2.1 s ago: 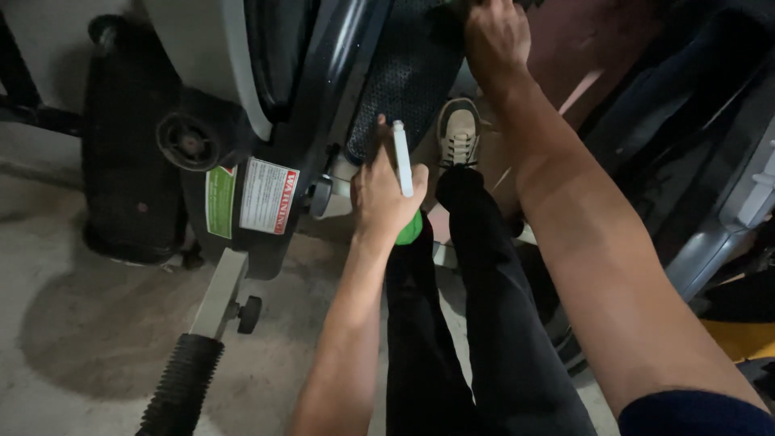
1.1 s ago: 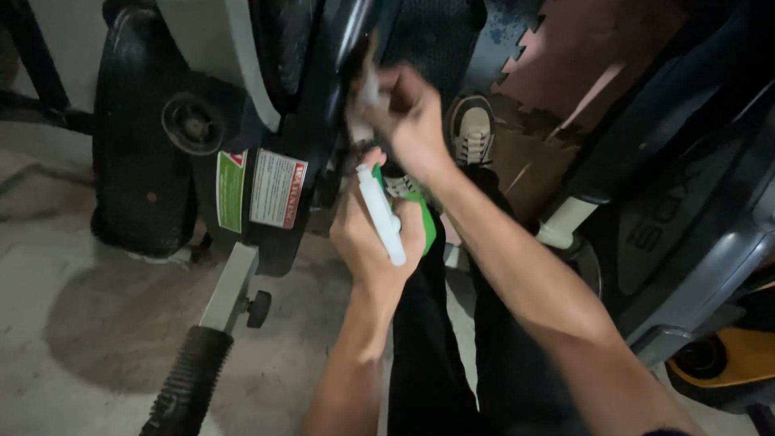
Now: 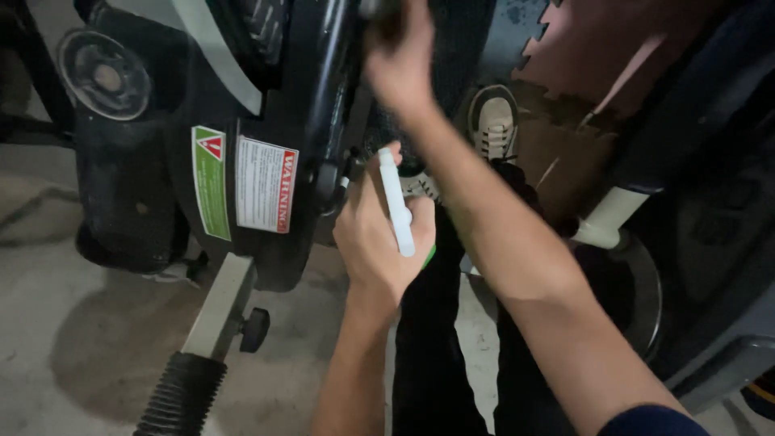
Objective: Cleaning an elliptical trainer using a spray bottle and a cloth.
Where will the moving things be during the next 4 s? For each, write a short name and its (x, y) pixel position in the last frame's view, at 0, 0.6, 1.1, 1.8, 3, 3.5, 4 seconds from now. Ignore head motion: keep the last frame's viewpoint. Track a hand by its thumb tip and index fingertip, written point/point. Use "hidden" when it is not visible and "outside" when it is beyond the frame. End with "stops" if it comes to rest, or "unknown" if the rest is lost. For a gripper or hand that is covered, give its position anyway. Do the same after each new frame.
green spray bottle with white trigger head: (403, 216) (422, 179) (437, 147) (419, 189) (370, 244) (378, 246) (367, 341)
small brownish-grey cleaning cloth: (380, 22) hidden hidden (374, 29) (345, 111) (333, 129) (359, 167)
left hand: (409, 198)/(395, 145) (427, 157)/(411, 101) (450, 121)/(427, 64) (419, 164)/(398, 131) (372, 227)/(344, 197) (390, 226)/(351, 201) (362, 322)/(327, 283)
right hand: (377, 31)/outside outside outside (372, 31)/(362, 2) (353, 103)/(338, 82) (336, 155)/(317, 133) (391, 203)/(367, 153)

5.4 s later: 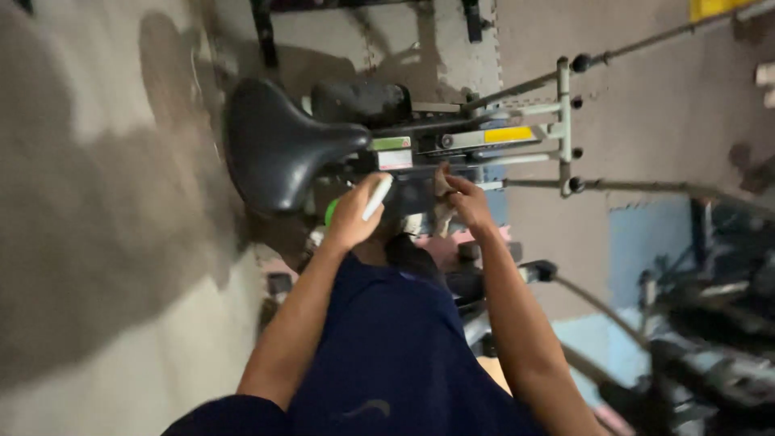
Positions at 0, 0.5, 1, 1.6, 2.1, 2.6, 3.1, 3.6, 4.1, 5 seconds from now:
green spray bottle with white trigger head: (361, 203) (361, 235) (341, 264) (393, 247) (386, 232) (383, 241) (382, 241) (378, 242) (381, 236) (382, 234)
small brownish-grey cleaning cloth: (443, 197) (438, 182) (404, 184) (385, 176) (355, 163) (372, 167) (314, 163) (349, 163) (364, 166) (336, 157)
left hand: (381, 206)/(384, 175) (377, 224)/(361, 198) (349, 253)/(335, 232) (390, 228)/(374, 225) (384, 219)/(370, 213) (383, 230)/(368, 225) (381, 229)/(367, 223) (378, 231)/(363, 225) (381, 226)/(367, 219) (382, 223)/(365, 217)
right hand: (453, 200)/(444, 179) (447, 179)/(433, 164) (407, 178)/(394, 166) (399, 174)/(385, 174) (361, 173)/(347, 174) (396, 171)/(384, 177) (320, 165)/(304, 177) (366, 167)/(348, 171) (384, 167)/(366, 171) (346, 166)/(335, 166)

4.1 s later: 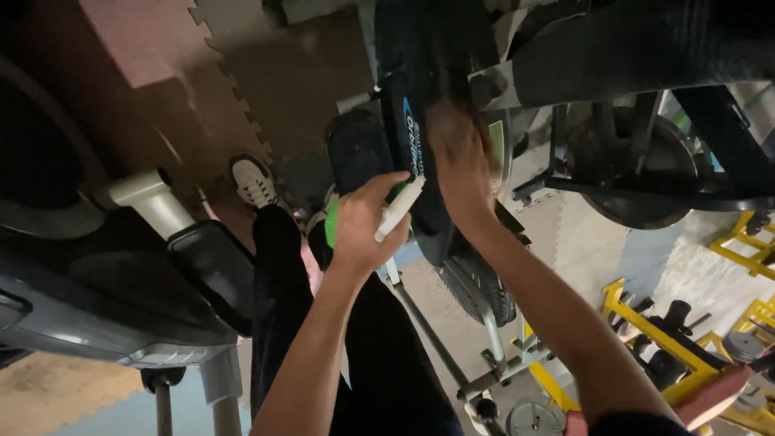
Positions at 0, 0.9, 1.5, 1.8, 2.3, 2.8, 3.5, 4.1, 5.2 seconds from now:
green spray bottle with white trigger head: (377, 214) (384, 217) (382, 199) (372, 181) (357, 153) (342, 135) (340, 147) (329, 153) (319, 136)
small brownish-grey cleaning cloth: (451, 124) (483, 69) (435, 91) (426, 5) (439, 48) outside (405, 5) (430, 51) (393, 36)
left hand: (401, 210)/(405, 174) (410, 212)/(413, 171) (406, 194)/(409, 153) (397, 175)/(400, 139) (372, 146)/(375, 107) (354, 132)/(355, 92) (352, 144)/(352, 106) (335, 153)/(336, 115) (327, 135)/(323, 100)
right hand: (453, 160)/(443, 130) (463, 92)/(460, 67) (430, 141)/(417, 103) (398, 23)/outside (418, 96)/(422, 36) (398, 21)/(399, 21) (405, 41)/(399, 19) (423, 90)/(416, 58) (389, 73)/(398, 69)

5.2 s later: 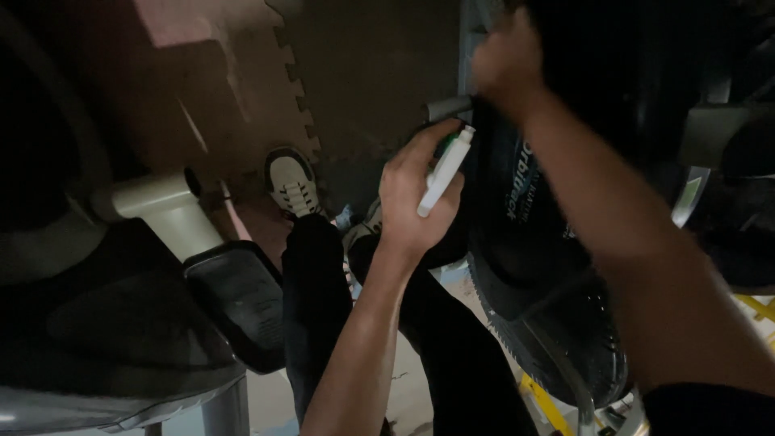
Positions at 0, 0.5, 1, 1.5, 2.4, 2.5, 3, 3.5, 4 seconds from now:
green spray bottle with white trigger head: (436, 173) (447, 181) (436, 207) (433, 211) (412, 185) (413, 183) (411, 183) (429, 122) (416, 95)
small brownish-grey cleaning cloth: (509, 30) (556, 36) (501, 74) (519, 141) (428, 83) (414, 98) (414, 102) outside outside
left hand: (448, 175)/(453, 122) (460, 181)/(464, 130) (454, 207)/(458, 163) (457, 213)/(460, 169) (426, 181)/(418, 142) (426, 182)/(415, 143) (433, 176)/(422, 133) (443, 118)/(431, 76) (423, 92)/(411, 43)
right hand: (490, 78)/(505, 75) (546, 73)/(546, 38) (495, 134)/(504, 95) (505, 184)/(510, 172) (439, 114)/(436, 99) (417, 93)/(415, 87) (415, 101)/(417, 94) (434, 5)/outside outside

